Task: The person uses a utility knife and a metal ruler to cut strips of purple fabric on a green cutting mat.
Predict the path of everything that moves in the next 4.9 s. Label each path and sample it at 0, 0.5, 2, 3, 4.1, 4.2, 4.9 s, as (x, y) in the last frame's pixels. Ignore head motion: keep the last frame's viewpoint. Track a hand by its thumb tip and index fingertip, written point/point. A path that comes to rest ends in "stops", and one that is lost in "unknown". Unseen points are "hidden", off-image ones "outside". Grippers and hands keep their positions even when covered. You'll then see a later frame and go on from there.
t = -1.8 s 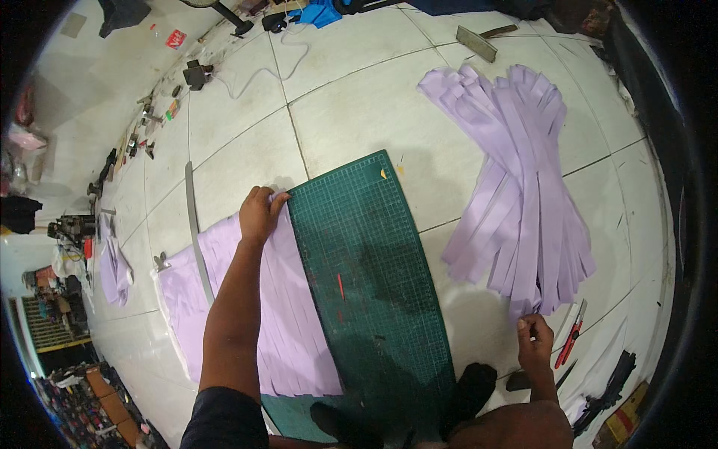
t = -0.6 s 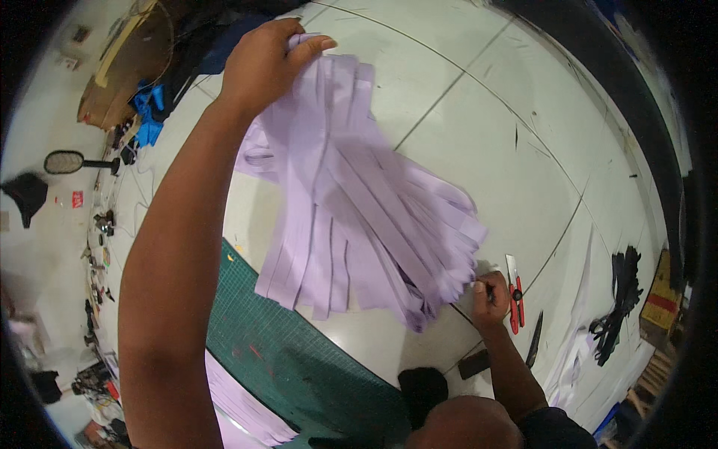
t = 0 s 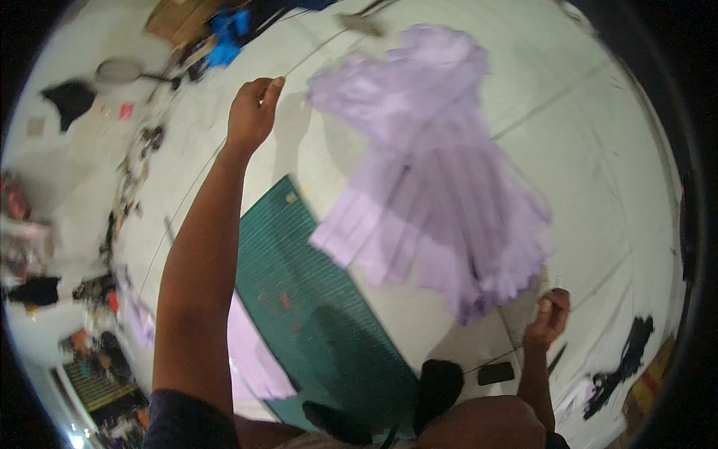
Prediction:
bunch of purple fabric strips: (252, 342) (243, 324) (329, 222) (390, 166) stops
bunch of purple fabric strips: hidden (239, 354) (239, 354) (239, 354) (234, 336) (234, 336) (214, 347)
left hand: (281, 80)/(273, 85) (203, 241)/(206, 240) (369, 179)/(309, 140) (204, 158)/(206, 157) (205, 256)/(202, 258) (206, 256)/(202, 257) (208, 301)/(190, 298)
right hand: (542, 304)/(545, 298) (525, 304)/(522, 308) (418, 349)/(423, 342) (418, 349)/(426, 341) (437, 335)/(444, 331) (436, 335)/(444, 331) (430, 331)/(439, 328)

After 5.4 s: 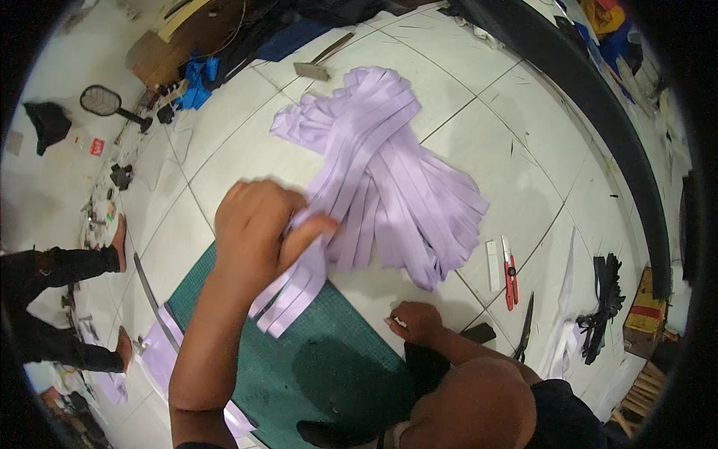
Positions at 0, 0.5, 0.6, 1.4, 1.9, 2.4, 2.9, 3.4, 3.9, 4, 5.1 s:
bunch of purple fabric strips: (301, 269) (359, 156) (359, 161) (323, 199) stops
bunch of purple fabric strips: (238, 419) (238, 419) (238, 419) (238, 419) (238, 419) (159, 381) (160, 398) (169, 421) (163, 406) (164, 395) (366, 166)
left hand: (333, 231)/(295, 210) (398, 76)/(375, 70) (399, 81)/(379, 75) (196, 304)/(192, 299) (162, 324)/(153, 312) (166, 307)/(164, 301) (161, 320)/(156, 315) (160, 379)/(154, 372) (163, 368)/(188, 348) (185, 360)/(214, 349) (380, 253)/(377, 250)
right hand: (387, 322)/(395, 320) (378, 334)/(386, 333) (380, 333)/(390, 332) (400, 311)/(406, 307) (454, 309)/(458, 310) (472, 354)/(478, 353) (425, 361)/(428, 351) (183, 393)/(167, 361) (166, 393)/(169, 377) (159, 383)/(164, 367) (350, 83)/(363, 86)

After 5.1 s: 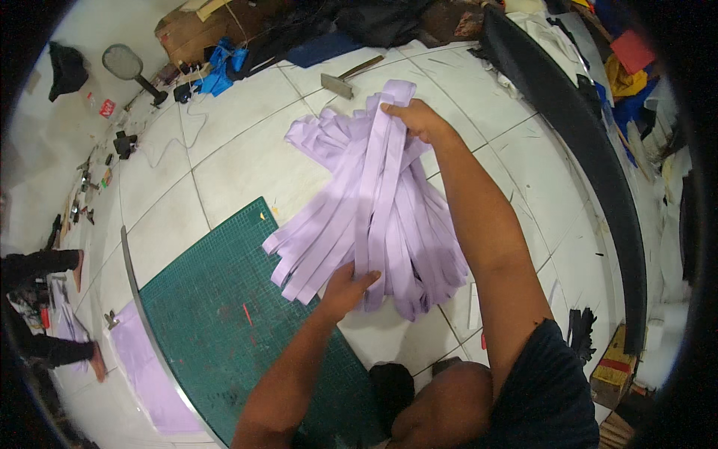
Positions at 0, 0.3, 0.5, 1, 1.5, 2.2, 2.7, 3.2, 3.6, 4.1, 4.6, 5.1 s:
pile of purple fabric strips: (381, 208) (381, 208) (381, 208) (386, 205) (396, 202) (390, 201) stops
long metal ruler: (157, 348) (157, 348) (157, 348) (157, 348) (157, 348) (157, 348) (157, 348) (170, 356) (157, 359) stops
left hand: (377, 276)/(373, 272) (366, 273)/(351, 266) (318, 228)/(301, 222) (329, 231)/(317, 216) (362, 239)/(350, 231) (323, 273)/(308, 250) (200, 404)/(189, 402) (225, 427)/(210, 425) (210, 428)/(197, 427) (199, 429)/(193, 434) (188, 424)/(192, 425) (188, 426)/(192, 427)
right hand: (381, 108)/(390, 112) (389, 114)/(413, 104) (413, 132)/(439, 124) (432, 216)/(444, 204) (449, 205)/(457, 198) (467, 174)/(477, 156) (361, 223)/(357, 200) (221, 360)/(214, 343) (212, 394)/(219, 383) (178, 363)/(189, 344) (164, 340)/(172, 324) (171, 337)/(177, 332)

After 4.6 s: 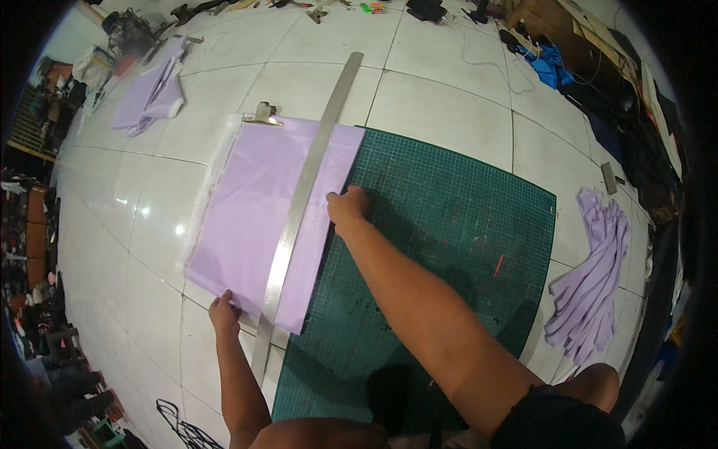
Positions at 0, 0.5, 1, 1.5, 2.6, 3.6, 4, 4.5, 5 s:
folded purple fabric with metal clip: (273, 219) (263, 219) (323, 235) (348, 242) (357, 246) (443, 259) (452, 261) (457, 274) (460, 278)
left hand: (223, 293)/(225, 296) (223, 296)/(225, 300) (265, 314)/(265, 316) (286, 326)/(286, 325) (354, 356)/(339, 357) (444, 365)/(440, 374) (465, 363)/(460, 371) (470, 363)/(468, 370) (476, 365)/(478, 370)
right hand: (322, 196)/(341, 190) (327, 199)/(334, 199) (394, 219)/(396, 218) (420, 235)/(424, 235) (419, 230)/(420, 235) (506, 248)/(506, 247) (513, 247)/(516, 248) (519, 247)/(521, 248) (526, 243)/(529, 247)

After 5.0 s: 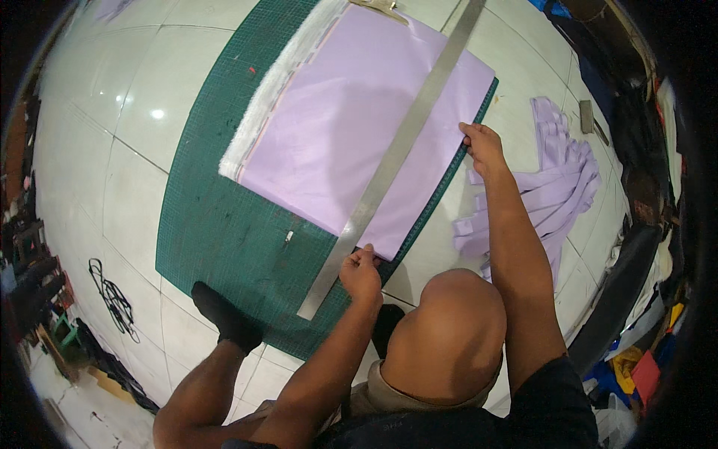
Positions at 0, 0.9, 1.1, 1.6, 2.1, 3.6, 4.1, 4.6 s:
folded purple fabric with metal clip: (357, 126) (352, 115) (358, 117) (354, 115) (356, 114) (377, 117) (366, 120) (360, 112)
left hand: (366, 245)/(369, 253) (352, 248)/(348, 258) (352, 247)/(352, 254) (353, 258)/(353, 266) (151, 221)/(139, 208) (279, 164)/(288, 123) (283, 153)/(292, 115) (262, 119)/(255, 107)
right hand: (459, 123)/(463, 130) (444, 129)/(448, 132) (445, 131)/(451, 134) (444, 129)/(451, 134) (443, 129)/(451, 132) (344, 275)/(362, 280) (379, 249)/(399, 263) (396, 226)/(409, 234)

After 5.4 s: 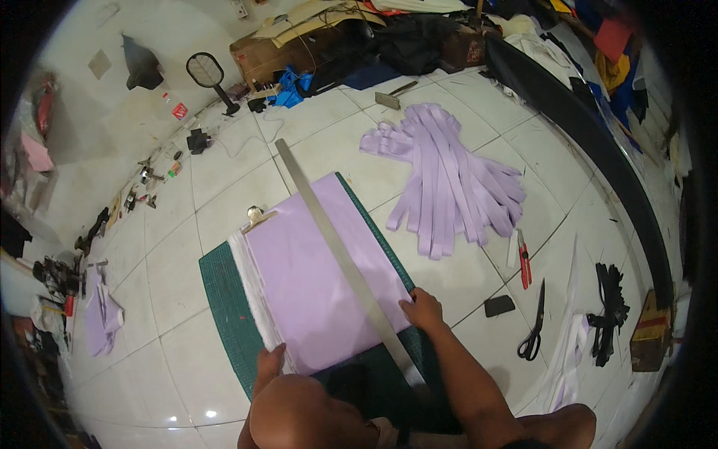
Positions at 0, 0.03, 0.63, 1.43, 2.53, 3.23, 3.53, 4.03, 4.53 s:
long metal ruler: (346, 264) (346, 264) (346, 264) (346, 264) (349, 249) (364, 245) (375, 253) (377, 216) (377, 216)
left hand: (284, 345)/(274, 351) (284, 346)/(273, 350) (286, 349)/(283, 350) (287, 348)/(289, 350) (326, 267)/(306, 248) (327, 270)/(307, 249) (280, 258)/(262, 248) (220, 277)/(207, 284) (229, 285)/(212, 289)
right hand: (400, 303)/(412, 299) (401, 304)/(412, 299) (402, 305)/(413, 302) (408, 308)/(420, 304) (409, 361)/(424, 348) (414, 360)/(428, 343) (418, 342)/(436, 326) (340, 242)/(340, 230) (260, 177)/(260, 168)

